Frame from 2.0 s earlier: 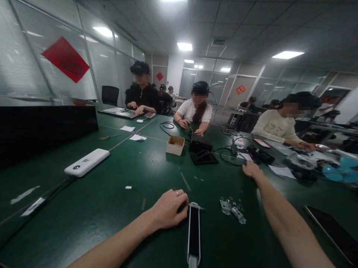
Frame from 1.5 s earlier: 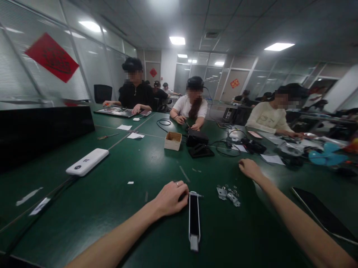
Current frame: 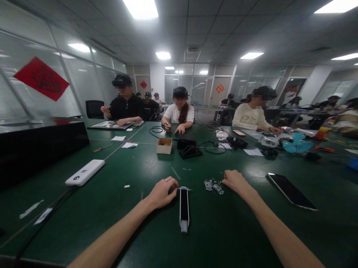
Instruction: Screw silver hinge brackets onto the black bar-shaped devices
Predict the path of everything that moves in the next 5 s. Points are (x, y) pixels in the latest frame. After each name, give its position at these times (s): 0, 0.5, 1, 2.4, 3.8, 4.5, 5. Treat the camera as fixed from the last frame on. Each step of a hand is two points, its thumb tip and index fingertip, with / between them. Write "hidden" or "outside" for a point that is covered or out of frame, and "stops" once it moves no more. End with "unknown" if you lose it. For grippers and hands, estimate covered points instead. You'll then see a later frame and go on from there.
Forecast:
right hand: (225, 180)/(226, 180) (213, 179)/(208, 179) (193, 188)/(189, 189) (190, 191)/(187, 190) (212, 181)/(210, 183) (195, 193)/(193, 194) (194, 191)/(191, 191)

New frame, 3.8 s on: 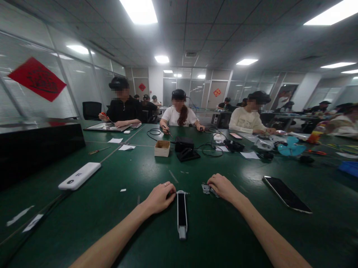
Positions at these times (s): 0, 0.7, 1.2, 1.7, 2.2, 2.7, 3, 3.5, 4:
right hand: (210, 184)/(207, 186) (193, 197)/(190, 198) (192, 195)/(188, 195) (189, 195)/(186, 194) stops

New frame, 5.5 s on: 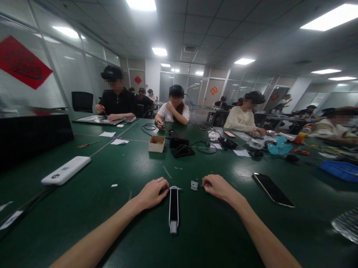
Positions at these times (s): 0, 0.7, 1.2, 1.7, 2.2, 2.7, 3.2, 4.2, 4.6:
right hand: (206, 187)/(204, 188) (213, 184)/(212, 184) (206, 183)/(208, 186) (187, 191)/(185, 191) (185, 191)/(182, 191) (183, 192)/(180, 191) (181, 192)/(177, 189) (180, 192)/(177, 188) (195, 181)/(192, 179)

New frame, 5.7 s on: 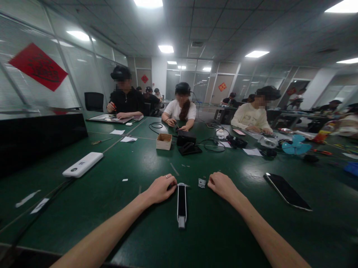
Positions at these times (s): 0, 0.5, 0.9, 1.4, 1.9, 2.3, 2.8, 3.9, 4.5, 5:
small metal washer: hidden (197, 183) (192, 184) (190, 186) (190, 187) (190, 185) (188, 185) stops
right hand: (210, 181)/(211, 185) (199, 183)/(198, 184) (193, 185)/(191, 186) (192, 187)/(191, 188) (192, 188)/(191, 190) (192, 188)/(191, 186) (190, 188)/(188, 186) (189, 188)/(188, 187) stops

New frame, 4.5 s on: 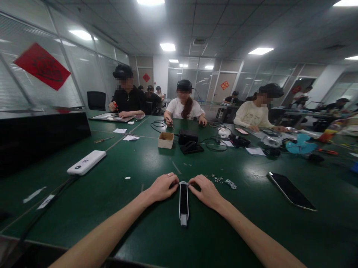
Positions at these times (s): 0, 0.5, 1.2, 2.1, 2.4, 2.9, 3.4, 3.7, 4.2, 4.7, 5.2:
right hand: (190, 186)/(189, 184) (189, 187)/(188, 184) (189, 187)/(188, 185) (214, 173)/(212, 171) (213, 175)/(211, 174) (212, 173)/(211, 175) (193, 186)/(192, 186) (193, 187)/(191, 187) (191, 187)/(189, 186) stops

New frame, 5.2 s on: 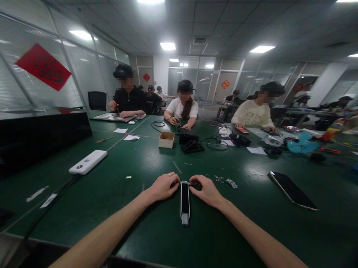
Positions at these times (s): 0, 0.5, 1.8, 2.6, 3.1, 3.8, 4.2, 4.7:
right hand: (191, 187)/(189, 183) (191, 185)/(190, 184) (191, 185)/(189, 184) (192, 186)/(189, 180) (210, 173)/(207, 170) (215, 174)/(216, 178) stops

